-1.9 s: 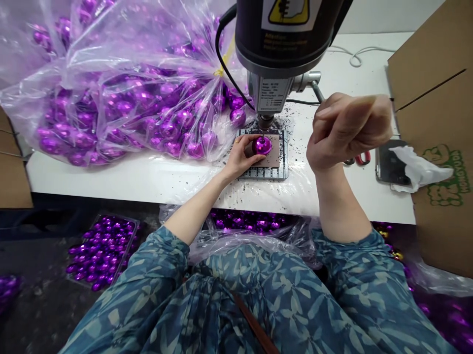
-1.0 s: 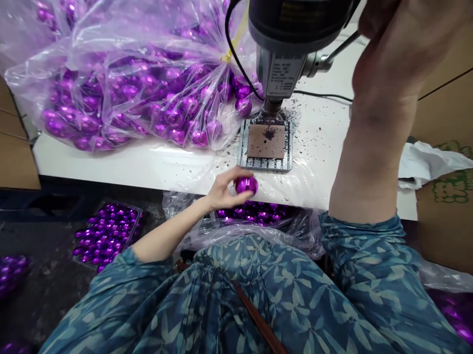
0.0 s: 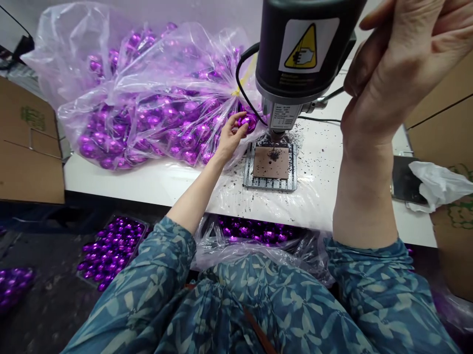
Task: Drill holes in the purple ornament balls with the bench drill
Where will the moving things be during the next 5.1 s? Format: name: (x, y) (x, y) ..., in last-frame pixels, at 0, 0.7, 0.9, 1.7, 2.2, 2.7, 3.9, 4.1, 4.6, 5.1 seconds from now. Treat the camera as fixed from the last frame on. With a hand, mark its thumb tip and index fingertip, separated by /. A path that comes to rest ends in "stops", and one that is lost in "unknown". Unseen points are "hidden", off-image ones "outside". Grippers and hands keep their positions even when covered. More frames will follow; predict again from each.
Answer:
purple ornament ball: (248, 122) (253, 155) (256, 151) (269, 153) (272, 158) (272, 158) (263, 163) (256, 222) hidden hidden
bench drill feed lever: (338, 92) (338, 94) (338, 94) (337, 94) (340, 95) (333, 111) (337, 101) (338, 97) (339, 93) (344, 88)
left hand: (249, 125)/(248, 115) (249, 152)/(252, 144) (252, 146)/(254, 139) (269, 155)/(266, 142) (271, 165)/(269, 150) (272, 165)/(270, 150) (269, 169)/(261, 156) (263, 231)/(263, 219) (240, 141)/(247, 138) (258, 124)/(253, 111)
right hand: outside/(368, 15) outside/(376, 22) outside/(371, 26) outside/(400, 22) outside/(384, 34) (374, 81)/(340, 80) outside/(359, 43) outside/(352, 37) outside/(357, 31) unknown

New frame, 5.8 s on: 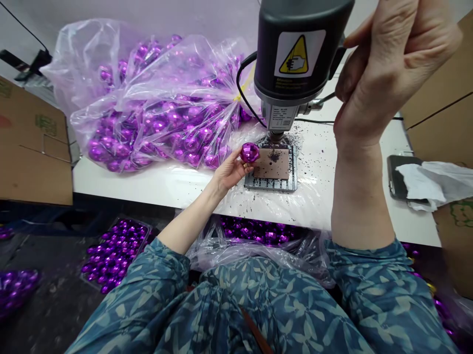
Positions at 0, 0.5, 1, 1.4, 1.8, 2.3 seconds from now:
purple ornament ball: (250, 152) (267, 151) (271, 155) (273, 157) stops
bench drill feed lever: (330, 96) (332, 99) (331, 100) (330, 101) (329, 102) (324, 114)
left hand: (243, 144)/(251, 150) (264, 154)/(259, 144) unknown
right hand: outside/(349, 43) outside/(343, 48) outside/(338, 53) outside/(347, 56) outside/(352, 64) (364, 93)/(361, 68)

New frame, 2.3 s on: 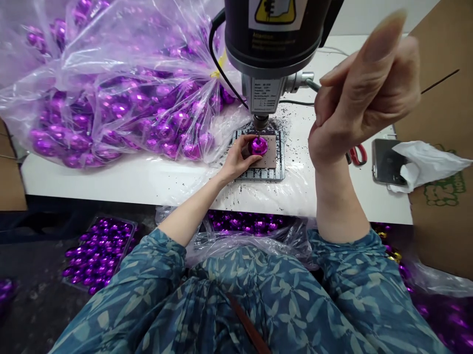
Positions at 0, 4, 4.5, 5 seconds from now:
bench drill feed lever: (316, 87) hidden hidden (324, 67)

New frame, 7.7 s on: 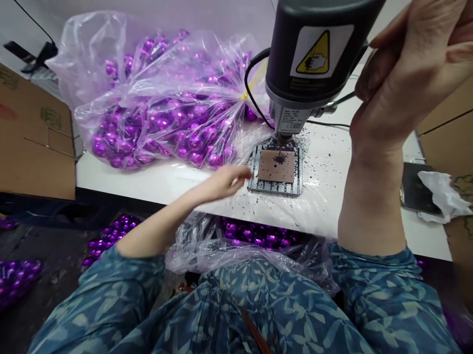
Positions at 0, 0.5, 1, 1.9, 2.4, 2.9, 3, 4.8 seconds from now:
purple ornament ball: hidden hidden hidden (268, 159) (276, 161) (277, 162) (278, 161) hidden
bench drill feed lever: (346, 98) (352, 90) (353, 94) (352, 102) (352, 104) (344, 115) (341, 116) hidden
right hand: outside/(377, 32) outside/(366, 49) outside/(366, 50) outside/(373, 48) unknown

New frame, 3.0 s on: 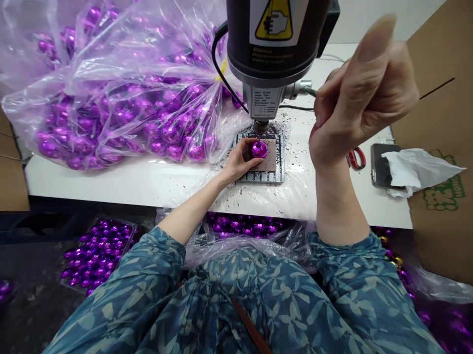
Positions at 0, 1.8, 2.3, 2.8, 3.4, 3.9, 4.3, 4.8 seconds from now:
purple ornament ball: hidden hidden hidden (239, 104) (235, 148) (252, 145) (259, 150) (259, 149)
bench drill feed lever: (313, 92) hidden (316, 67) (321, 60) (318, 73) (321, 78) (320, 78) (311, 92)
left hand: (263, 160)/(256, 141) (211, 240)/(219, 230) (232, 113)/(238, 113) (243, 110)/(244, 100) (236, 148)/(233, 136) (255, 152)/(253, 135) (262, 161)/(258, 140) (263, 161)/(257, 140)

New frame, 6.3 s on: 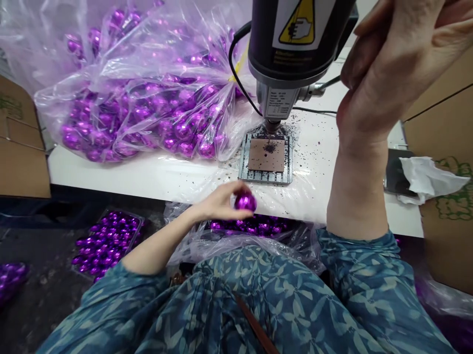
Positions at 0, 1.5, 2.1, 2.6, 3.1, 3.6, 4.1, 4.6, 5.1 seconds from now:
purple ornament ball: hidden hidden (240, 143) (254, 142) (261, 146) (268, 150) stops
bench drill feed lever: (333, 82) (333, 71) (330, 78) (336, 82) (337, 83) (336, 83) (329, 95) (326, 104) (336, 79)

